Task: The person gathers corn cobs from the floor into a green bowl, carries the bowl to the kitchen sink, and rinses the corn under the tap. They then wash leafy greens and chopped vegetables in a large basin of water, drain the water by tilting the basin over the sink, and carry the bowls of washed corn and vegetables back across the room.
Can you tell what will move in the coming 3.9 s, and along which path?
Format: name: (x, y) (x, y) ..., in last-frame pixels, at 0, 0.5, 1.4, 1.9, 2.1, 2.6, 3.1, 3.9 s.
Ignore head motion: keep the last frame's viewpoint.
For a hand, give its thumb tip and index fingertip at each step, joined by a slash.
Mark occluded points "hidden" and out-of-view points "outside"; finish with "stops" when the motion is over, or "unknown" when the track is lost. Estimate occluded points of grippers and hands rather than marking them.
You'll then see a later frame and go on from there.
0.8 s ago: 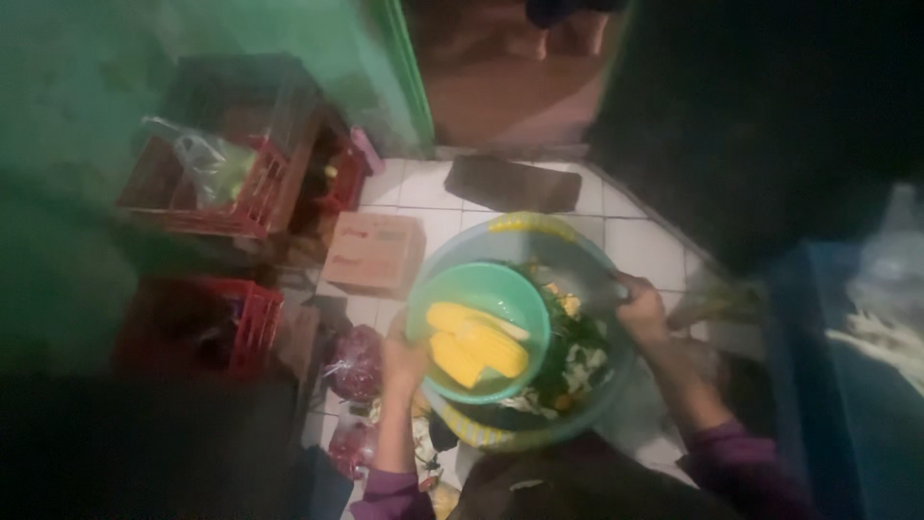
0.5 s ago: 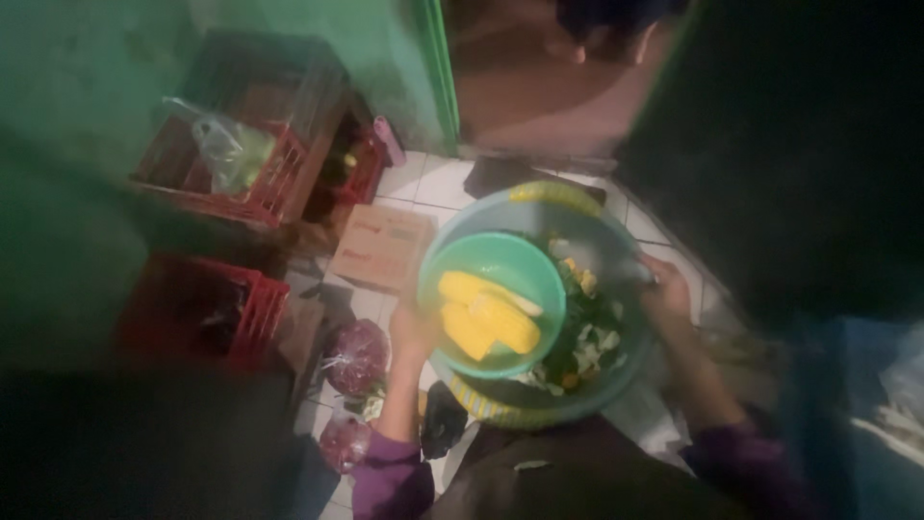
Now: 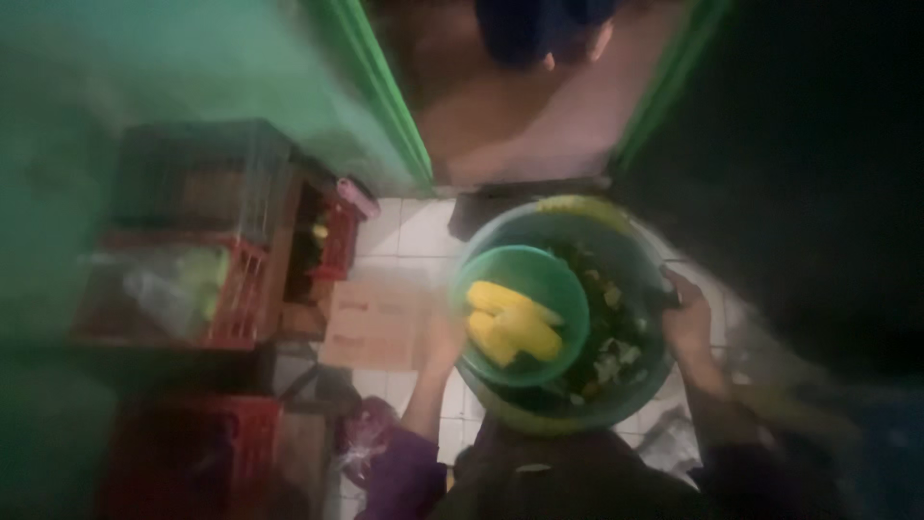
large grey-blue basin of chopped vegetables: (563, 315) (553, 256) (572, 245) stops
green bowl of corn cobs: (520, 315) (522, 258) (552, 248) (548, 257) (550, 277) (601, 280) (633, 360) outside
left hand: (467, 314)/(446, 282) (478, 232)/(473, 220) (527, 235)/(520, 219) (525, 253)/(523, 247) (521, 271)/(520, 262) (560, 256)/(568, 251) (615, 306)/(625, 308) (548, 495)/(557, 502)
right hand: (661, 298)/(667, 270) (637, 274)/(647, 253) (612, 259)/(620, 247) (567, 263)/(568, 266) (578, 280)/(576, 283) (645, 300)/(636, 308) (665, 405)/(720, 422) outside

